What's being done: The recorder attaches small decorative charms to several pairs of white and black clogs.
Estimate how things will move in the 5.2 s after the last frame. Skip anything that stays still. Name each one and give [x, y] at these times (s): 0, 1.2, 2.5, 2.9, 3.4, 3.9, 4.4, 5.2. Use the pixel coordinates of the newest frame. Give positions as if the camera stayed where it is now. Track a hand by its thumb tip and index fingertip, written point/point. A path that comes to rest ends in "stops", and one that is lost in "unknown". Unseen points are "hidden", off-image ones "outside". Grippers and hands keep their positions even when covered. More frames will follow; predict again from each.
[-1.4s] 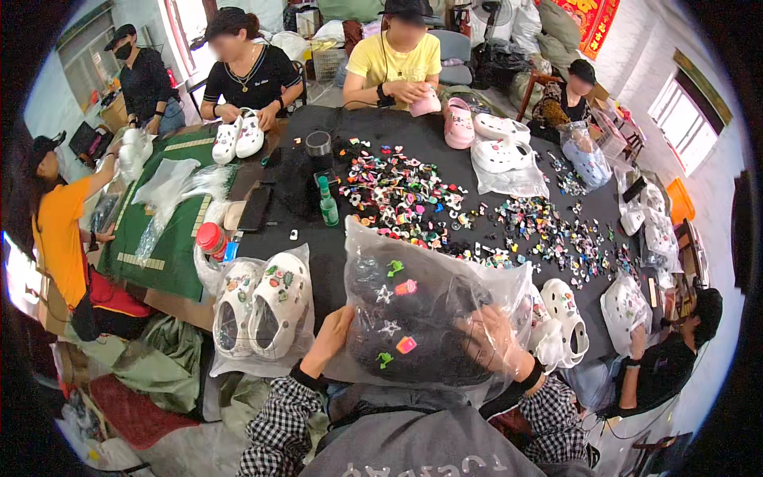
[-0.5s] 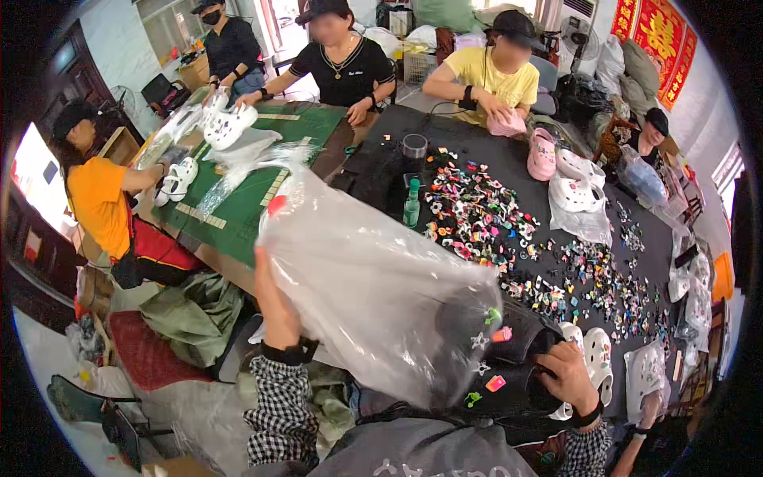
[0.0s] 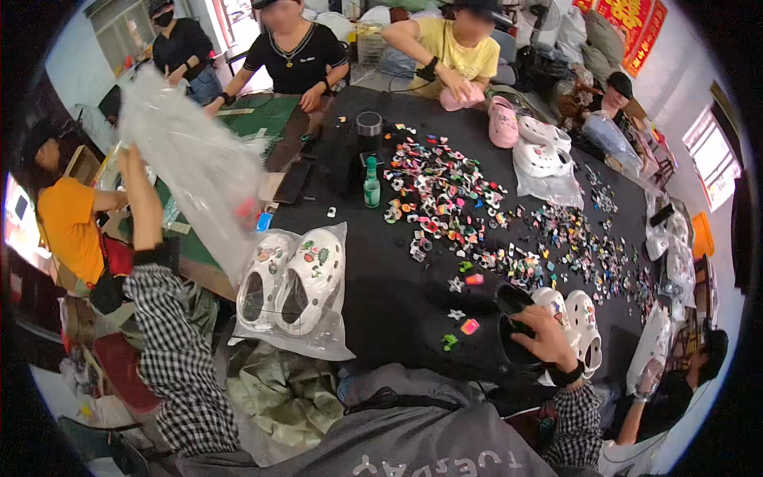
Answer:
clear plastic bag: [197, 169] [275, 129] hidden hidden hidden hidden hidden hidden
black clog with pink-orange square charm: [486, 337] [376, 298] hidden [374, 295] [368, 291] [356, 297] [352, 288] [374, 287]
black clog with pink cup charm: [491, 298] [434, 306] hidden [429, 309] [429, 309] [405, 309] [409, 300] [427, 311]
small teal and white charm: hidden hidden hidden hidden hidden hidden [467, 270] [470, 285]
left hand: [131, 158]/[131, 155] [379, 320]/[360, 286] [373, 311]/[375, 290] [393, 321]/[383, 305] [412, 319]/[380, 302] [359, 318]/[349, 305] [377, 311]/[367, 310] [378, 313]/[373, 295]
right hand: [512, 338]/[512, 319] [408, 340]/[425, 316] [367, 236]/[368, 223] [524, 276]/[518, 263] [448, 309]/[454, 292] [460, 290]/[458, 279] [469, 276]/[469, 266] [475, 286]/[472, 281]

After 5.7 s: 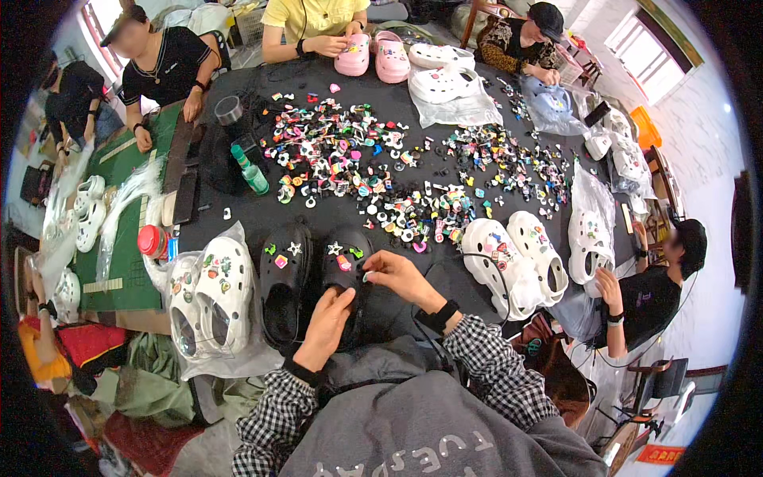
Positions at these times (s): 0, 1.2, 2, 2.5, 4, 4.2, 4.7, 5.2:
small round teal and white charm: hidden hidden hidden hidden hidden [375, 191] [330, 240] [281, 277]
left hand: [349, 290]/[355, 284] [350, 288]/[355, 297] [348, 292]/[350, 306] [347, 292]/[351, 303] [290, 274]/[298, 286] [292, 275]/[297, 292] [277, 281]/[289, 286] [276, 289]/[278, 282]
right hand: [368, 275]/[366, 268] [359, 277]/[362, 267] [361, 281]/[331, 223] [358, 280]/[330, 232] [377, 197]/[372, 193] [376, 192]/[377, 189] [337, 234]/[336, 237] [288, 283]/[289, 275]

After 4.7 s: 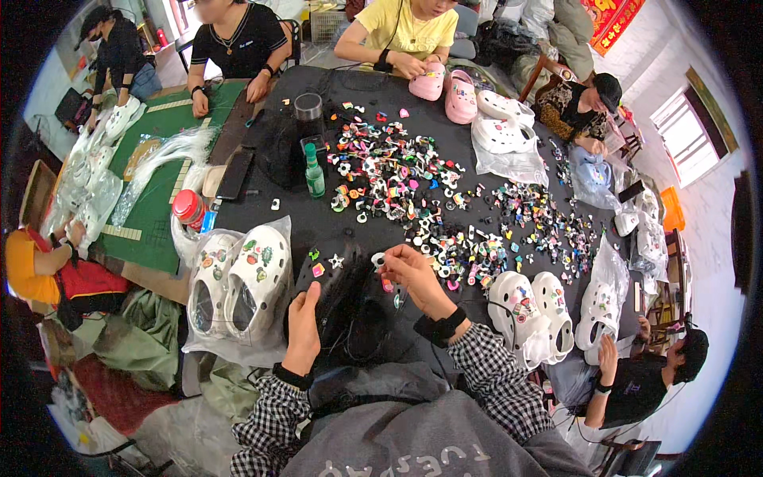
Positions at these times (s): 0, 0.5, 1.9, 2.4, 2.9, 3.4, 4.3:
small round teal and white charm: [379, 259] [324, 281] [326, 279] [325, 277] [326, 278] [327, 280] [350, 277]
right hand: [388, 255]/[384, 258] [329, 289]/[333, 282] [324, 271]/[310, 252] [327, 283]/[307, 264] [325, 282]/[314, 265] [327, 279]/[319, 265] [419, 236]/[417, 232]

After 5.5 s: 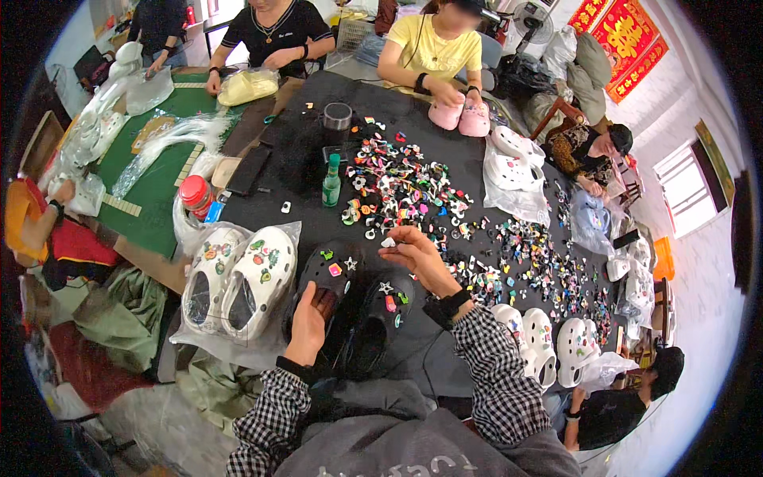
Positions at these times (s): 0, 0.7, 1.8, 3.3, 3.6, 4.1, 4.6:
black clog with pink-orange square charm: [324, 296] [329, 301] [331, 302] [313, 309] [316, 307] [328, 297] [329, 299]
white heart charm: [389, 242] [344, 283] hidden hidden hidden [317, 282] [316, 281]
left hand: [315, 283]/[324, 280] [343, 300]/[350, 298] [343, 303]/[351, 302] [337, 314]/[341, 318] [336, 311]/[342, 311] [315, 293]/[327, 290] [361, 340]/[372, 330]
right hand: [398, 243]/[391, 235] [344, 281]/[345, 272] [345, 294]/[317, 252] [345, 300]/[326, 265] [344, 301]/[328, 262] [439, 306]/[440, 292] [403, 310]/[419, 286]

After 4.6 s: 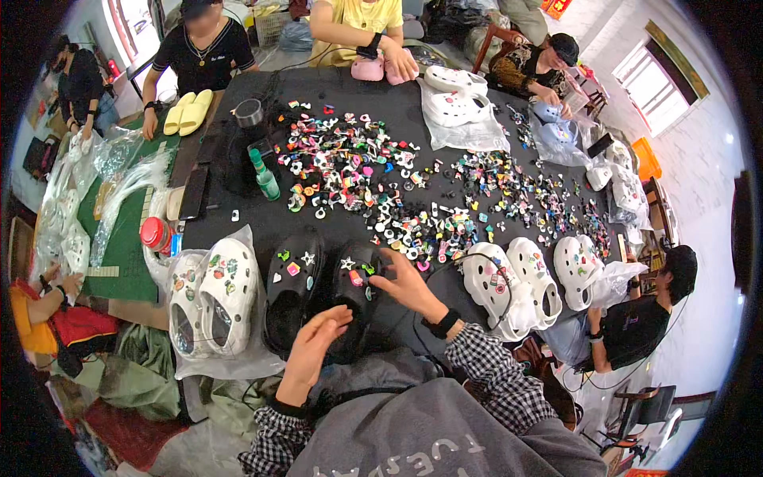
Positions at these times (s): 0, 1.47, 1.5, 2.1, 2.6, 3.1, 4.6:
black clog with pink cup charm: [353, 298] [349, 294] [352, 294] [353, 297] [350, 296] [357, 297] [344, 317]
small white charm: hidden [415, 233] [415, 233] [377, 263] [363, 289] hidden [349, 323]
left hand: [334, 323]/[344, 308] [346, 292]/[354, 285] [348, 292]/[356, 286] [358, 299]/[368, 291] [366, 303]/[371, 300] [365, 302]/[369, 305] [378, 325]/[380, 330]
right hand: [372, 279]/[384, 250] [415, 238]/[422, 231] [414, 238]/[423, 231] [382, 264]/[379, 260] [368, 285]/[370, 278] [369, 292]/[370, 285] [384, 316]/[360, 280]

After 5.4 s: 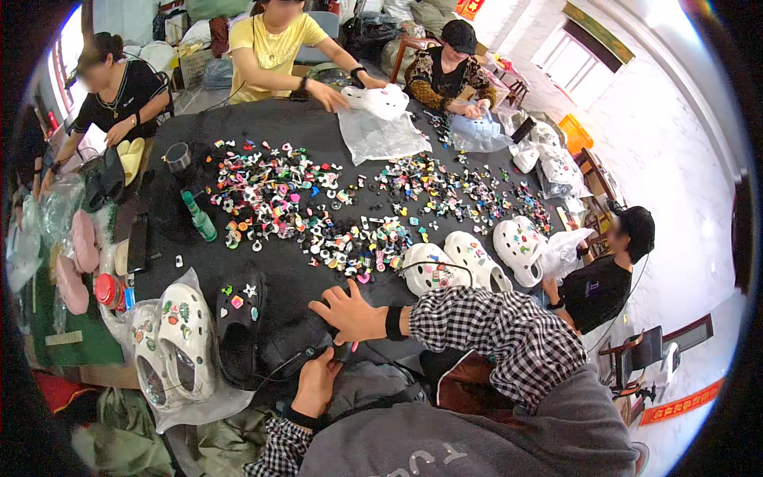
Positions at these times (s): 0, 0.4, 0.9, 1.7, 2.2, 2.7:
black clog with pink cup charm: [300, 343] [298, 338] [304, 305] [293, 308] stops
small white charm: [310, 352] [307, 347] [295, 295] [279, 279] [282, 292] [274, 296]
left hand: [333, 352]/[338, 351] [325, 342]/[332, 339] [283, 316]/[295, 306] [232, 371]/[229, 356] [276, 361]/[260, 339] [275, 385]/[270, 369]
right hand: [342, 342]/[312, 304] [338, 338]/[308, 300] [315, 302]/[307, 272] [301, 331]/[323, 329] [314, 342]/[331, 334] [297, 371]/[283, 351]

